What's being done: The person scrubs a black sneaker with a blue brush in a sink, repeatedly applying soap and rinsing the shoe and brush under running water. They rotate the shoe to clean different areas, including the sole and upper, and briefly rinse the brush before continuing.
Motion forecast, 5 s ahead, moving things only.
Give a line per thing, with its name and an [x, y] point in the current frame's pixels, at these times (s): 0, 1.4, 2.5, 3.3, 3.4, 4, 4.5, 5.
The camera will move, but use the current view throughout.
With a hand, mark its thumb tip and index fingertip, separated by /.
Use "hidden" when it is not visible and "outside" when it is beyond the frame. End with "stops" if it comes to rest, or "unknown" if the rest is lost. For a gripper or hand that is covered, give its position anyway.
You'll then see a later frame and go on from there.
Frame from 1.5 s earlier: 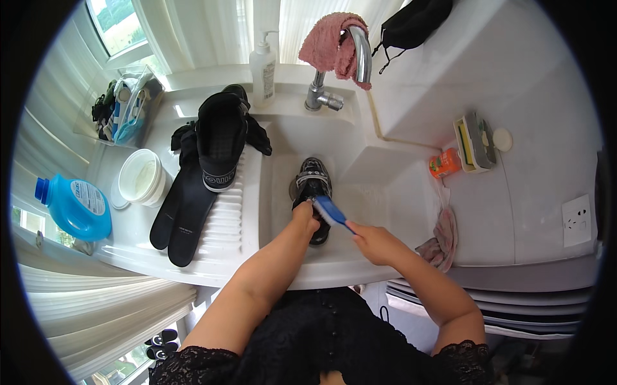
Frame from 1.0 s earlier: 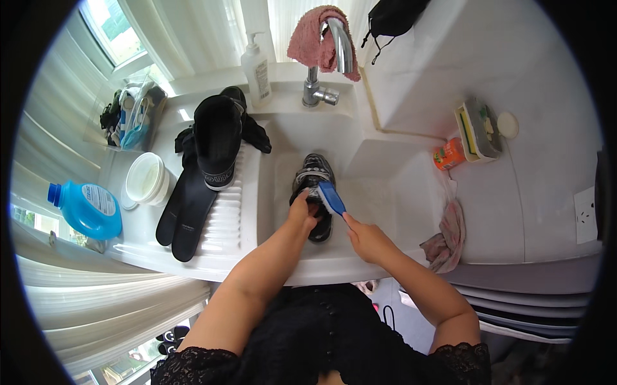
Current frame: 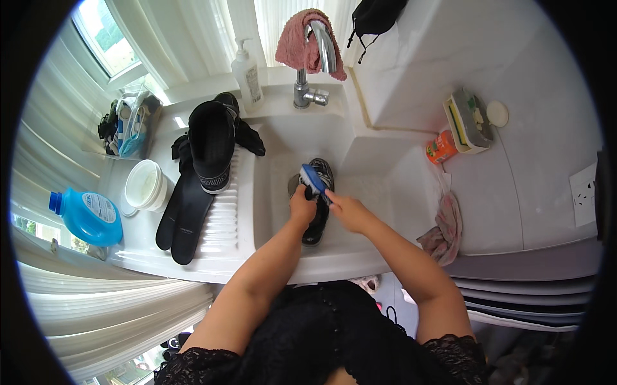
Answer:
blue scrub brush: [317, 184] [326, 202] [322, 179] [336, 193] [328, 191] [321, 196] [296, 204] [336, 161]
left hand: [309, 200]/[306, 189] [301, 185]/[306, 185] [296, 182]/[308, 177] [294, 171]/[304, 181] [307, 173]/[313, 182] [313, 214]/[308, 211] [320, 238]/[312, 232] [318, 215]/[311, 210]
right hand: [333, 208]/[327, 192] [344, 240]/[338, 217] [349, 210]/[341, 195] [349, 211]/[347, 199] [345, 216]/[342, 205] [339, 213]/[334, 204] [320, 216]/[313, 209] [359, 185]/[352, 171]

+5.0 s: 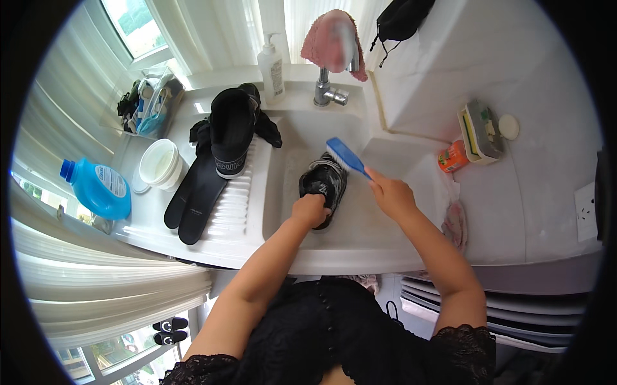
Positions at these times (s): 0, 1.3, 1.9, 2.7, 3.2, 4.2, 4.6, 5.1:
black sneaker: [323, 190] [308, 186] [314, 185] [316, 182] stops
blue scrub brush: [351, 160] [341, 170] [357, 202] hidden hidden hidden hidden hidden
left hand: [328, 212]/[321, 206] [303, 167]/[296, 165] [308, 164]/[299, 164] [304, 188]/[307, 176] [306, 185]/[308, 177] [307, 182]/[307, 174] [308, 184]/[310, 176] [311, 186]/[310, 175]
right hand: [371, 184]/[366, 171] [352, 192]/[351, 178] [388, 227]/[376, 210] [321, 194]/[320, 189] [329, 201]/[330, 197] [325, 191]/[325, 183] [326, 197]/[324, 188] [328, 196]/[326, 191]

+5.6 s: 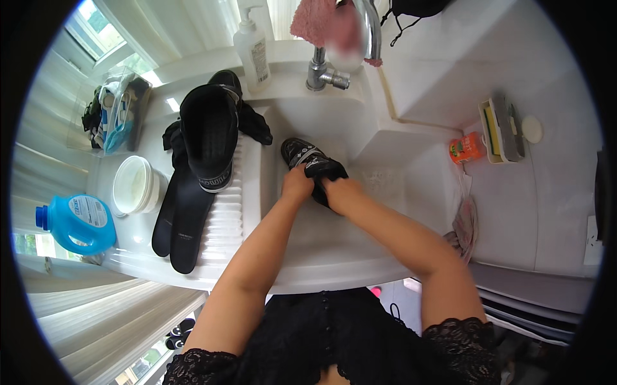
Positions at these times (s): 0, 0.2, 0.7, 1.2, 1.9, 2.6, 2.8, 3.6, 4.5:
black sneaker: [317, 174] [321, 177] [327, 189] [313, 187] [321, 192] [320, 190] [321, 190] [328, 193] [327, 192]
blue scrub brush: hidden [349, 194] [404, 182] [351, 168] [321, 191] [322, 190] [329, 177] [349, 184] [355, 184]
left hand: [314, 177]/[306, 166] [318, 171]/[304, 166] [307, 173]/[304, 189] [313, 192]/[324, 195] [321, 227]/[321, 213] [321, 229]/[318, 216] [320, 230]/[318, 216] [319, 226]/[319, 215] [316, 226]/[318, 216]
right hand: [332, 192]/[327, 183] [373, 208]/[365, 199] [426, 223]/[426, 204] [375, 199]/[372, 180] [337, 209]/[336, 195] [333, 200]/[332, 187] [339, 198]/[338, 184] [368, 196]/[367, 191] [375, 188]/[372, 184]

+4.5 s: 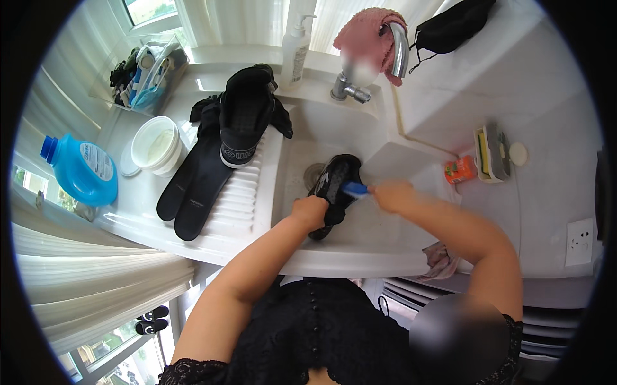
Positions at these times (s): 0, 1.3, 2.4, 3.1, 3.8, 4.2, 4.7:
blue scrub brush: [361, 190] [336, 160] [321, 162] [341, 155] [344, 166] [336, 181] [342, 168]
left hand: [318, 223]/[321, 214] [315, 228]/[315, 215] [323, 235]/[327, 205] [326, 235]/[327, 203] stops
right hand: [378, 196]/[376, 193] [357, 188]/[347, 168] [336, 184]/[329, 165] [347, 184]/[349, 169] [346, 190]/[352, 174] [344, 205]/[346, 193] [355, 184]/[350, 176]

